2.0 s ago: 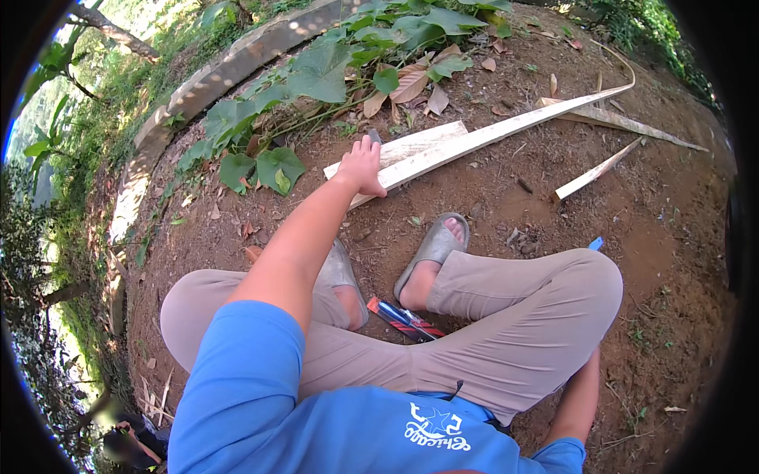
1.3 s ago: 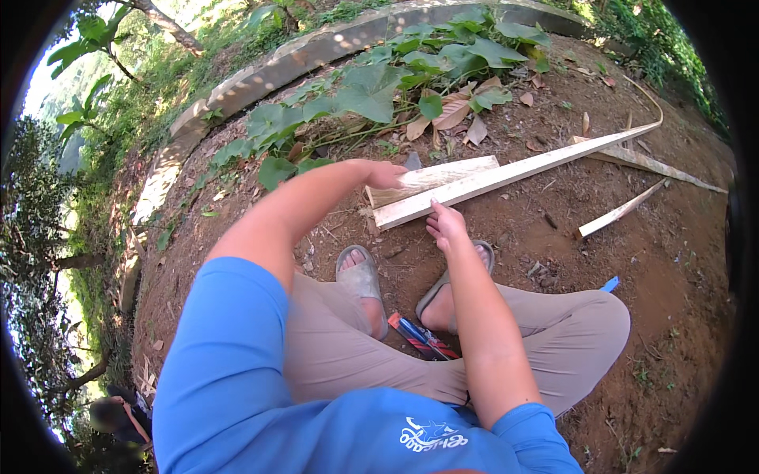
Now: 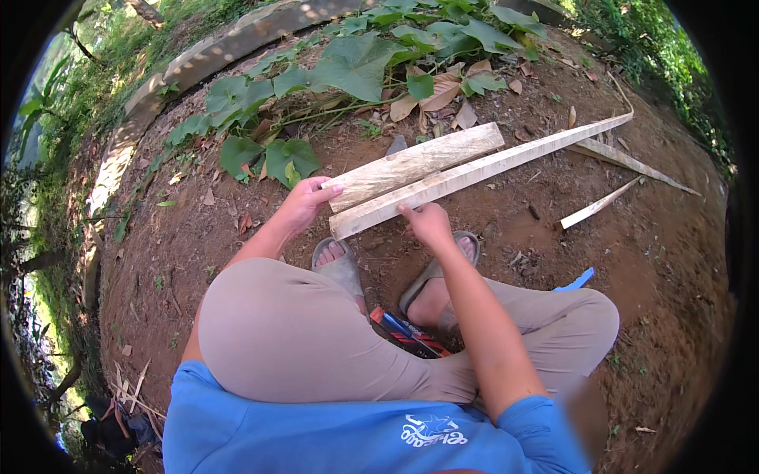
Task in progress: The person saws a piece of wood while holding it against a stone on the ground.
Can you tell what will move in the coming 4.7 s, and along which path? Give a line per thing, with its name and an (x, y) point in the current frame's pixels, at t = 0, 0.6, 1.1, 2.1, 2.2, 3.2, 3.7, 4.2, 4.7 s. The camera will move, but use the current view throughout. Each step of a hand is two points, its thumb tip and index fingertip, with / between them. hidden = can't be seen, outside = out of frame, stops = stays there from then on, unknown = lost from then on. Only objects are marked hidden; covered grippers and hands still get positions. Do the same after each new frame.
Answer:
short wooden block: (415, 164) (414, 189) (416, 191) (407, 205) (408, 205) (401, 187) stops
long wooden plank: (498, 162) (507, 157) (478, 161) (487, 166) (488, 166) (478, 160) stops
left hand: (339, 187)/(346, 185) (350, 215)/(351, 201) (351, 228)/(338, 206) (351, 236)/(338, 220) (351, 237)/(338, 221) (347, 219)/(333, 195) (342, 219)/(334, 201) (340, 220)/(333, 200) (348, 223)/(334, 199)
right hand: (400, 209)/(413, 216) (441, 197)/(415, 167) (449, 196)/(425, 172) (435, 208)/(412, 191) (435, 208)/(412, 191) (424, 194)/(406, 174) (428, 195)/(410, 176) (428, 196)/(410, 177) (421, 199)/(409, 176)

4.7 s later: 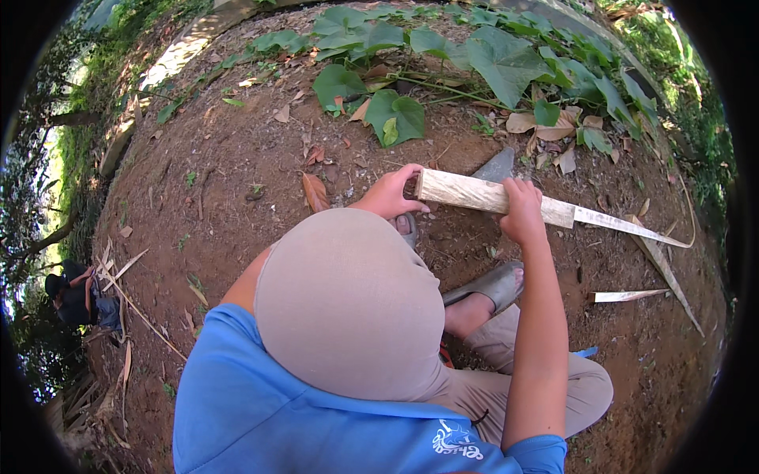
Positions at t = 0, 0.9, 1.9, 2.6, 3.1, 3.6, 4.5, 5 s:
left hand: (428, 206)/(424, 176) (423, 203)/(424, 171) (419, 200)/(423, 170) stops

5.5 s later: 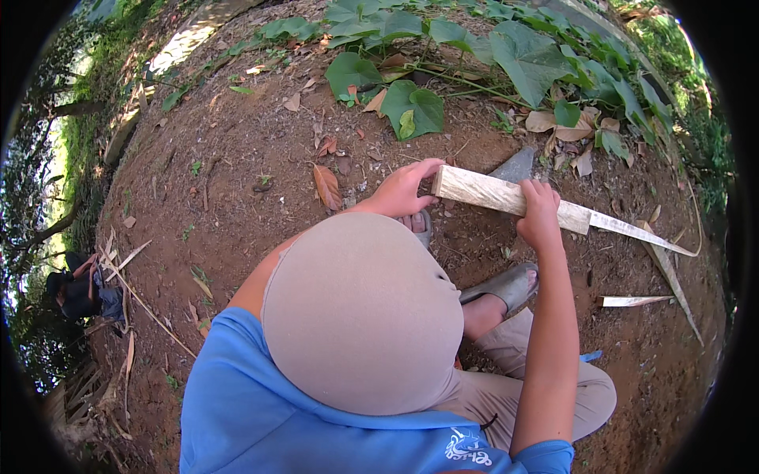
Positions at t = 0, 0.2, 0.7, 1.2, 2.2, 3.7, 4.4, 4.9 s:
short wooden block: (510, 197) (509, 198) (509, 199) (529, 203) (521, 202) (505, 178) (483, 156) (474, 167)
hand saw with red handle: (589, 357) (589, 357) (589, 357) (589, 357) (589, 357) (589, 357) (545, 347) (556, 350)
left hand: (432, 200)/(439, 157) (416, 186)/(419, 130) (469, 206)/(486, 180) (466, 192)/(478, 180) (473, 196)/(486, 182) (466, 183)/(483, 160) (469, 178)/(479, 150) (471, 187)/(486, 161)
right hand: (522, 216)/(522, 190) (525, 216)/(522, 191) (518, 215)/(516, 190) (570, 230)/(575, 193) (579, 219)/(580, 208) (537, 186)/(545, 166) (502, 364)/(510, 363) (504, 366)/(511, 367)

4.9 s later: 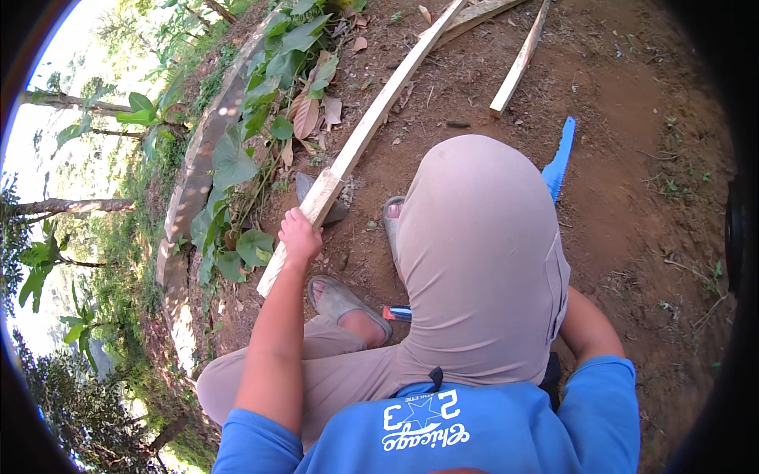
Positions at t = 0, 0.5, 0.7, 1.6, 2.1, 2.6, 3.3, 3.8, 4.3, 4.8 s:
short wooden block: (301, 225) (303, 225) (308, 228) (306, 228) (307, 230) (307, 231) (310, 227) (265, 163) (376, 117) (578, 49)
hand saw with red handle: (554, 175) (562, 156) (567, 143) (442, 34) (339, 166) (337, 170) (359, 180) (415, 82) (410, 98) (602, 52)
left hand: (318, 231)/(299, 214) (320, 230)/(301, 213) (322, 229)/(302, 214) (326, 217)/(302, 214) (323, 221)/(303, 216) (323, 224)/(303, 215) (324, 221)/(304, 213) (282, 183)/(255, 191) (343, 24)/(346, 75) (172, 239)/(169, 242)
right hand: (522, 255)/(528, 247) (526, 249)/(533, 244) (530, 246)/(537, 242) (456, 94)/(452, 123) (358, 181)/(376, 202) (353, 185)/(372, 206) (384, 202)/(404, 226) (403, 152)/(423, 168) (354, 175)/(389, 159) (574, 76)/(590, 75)

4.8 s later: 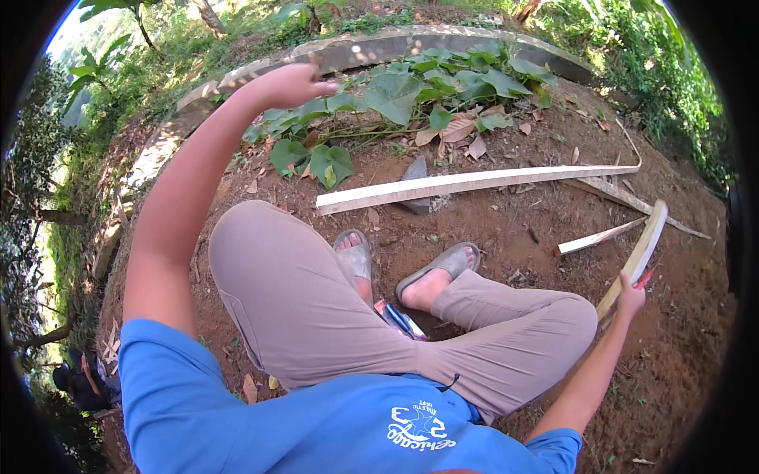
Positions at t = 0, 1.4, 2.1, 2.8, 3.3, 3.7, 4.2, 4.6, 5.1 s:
short wooden block: (636, 263) (571, 310) stops
long wooden plank: (486, 179) (488, 171) (463, 178) stops
hand saw with red handle: (644, 278) (459, 137) (436, 160) stops
left hand: (339, 91)/(317, 88) (391, 200)/(381, 182) (383, 203)/(369, 190) (387, 198)/(369, 187) stops
right hand: (620, 274)/(628, 282) (472, 197)/(468, 212) (449, 199)/(445, 217) (444, 192)/(444, 212) (442, 195)/(447, 175) (441, 189)/(444, 184) (437, 187)/(445, 188) (443, 190)/(453, 174) (442, 191)/(445, 159)

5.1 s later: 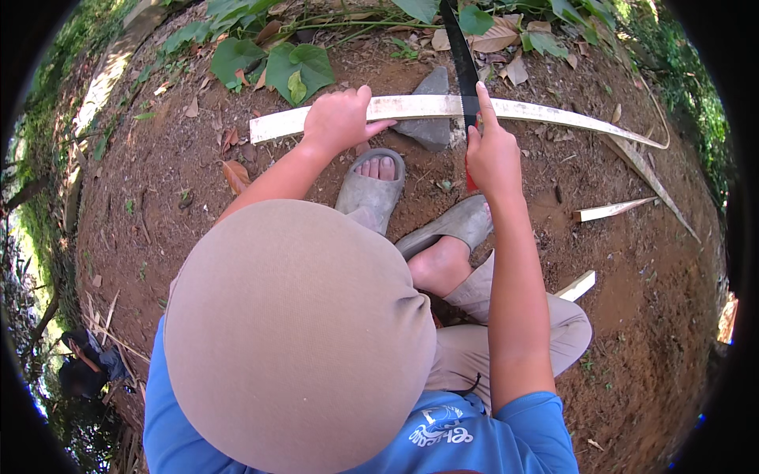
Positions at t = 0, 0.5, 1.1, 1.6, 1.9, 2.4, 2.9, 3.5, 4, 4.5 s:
hand saw with red handle: (467, 81) (467, 87) (471, 106) (471, 109) (471, 112) (475, 117) (473, 120) (470, 100) (466, 89) (473, 111)
right hand: (472, 132)/(485, 85) (471, 136)/(480, 87) (474, 173)/(489, 123) (472, 179)/(486, 129) (475, 180)/(487, 129) (483, 175)/(490, 120) (480, 193)/(487, 140) (471, 161)/(483, 109) (474, 154)/(478, 97) (476, 175)/(488, 122)

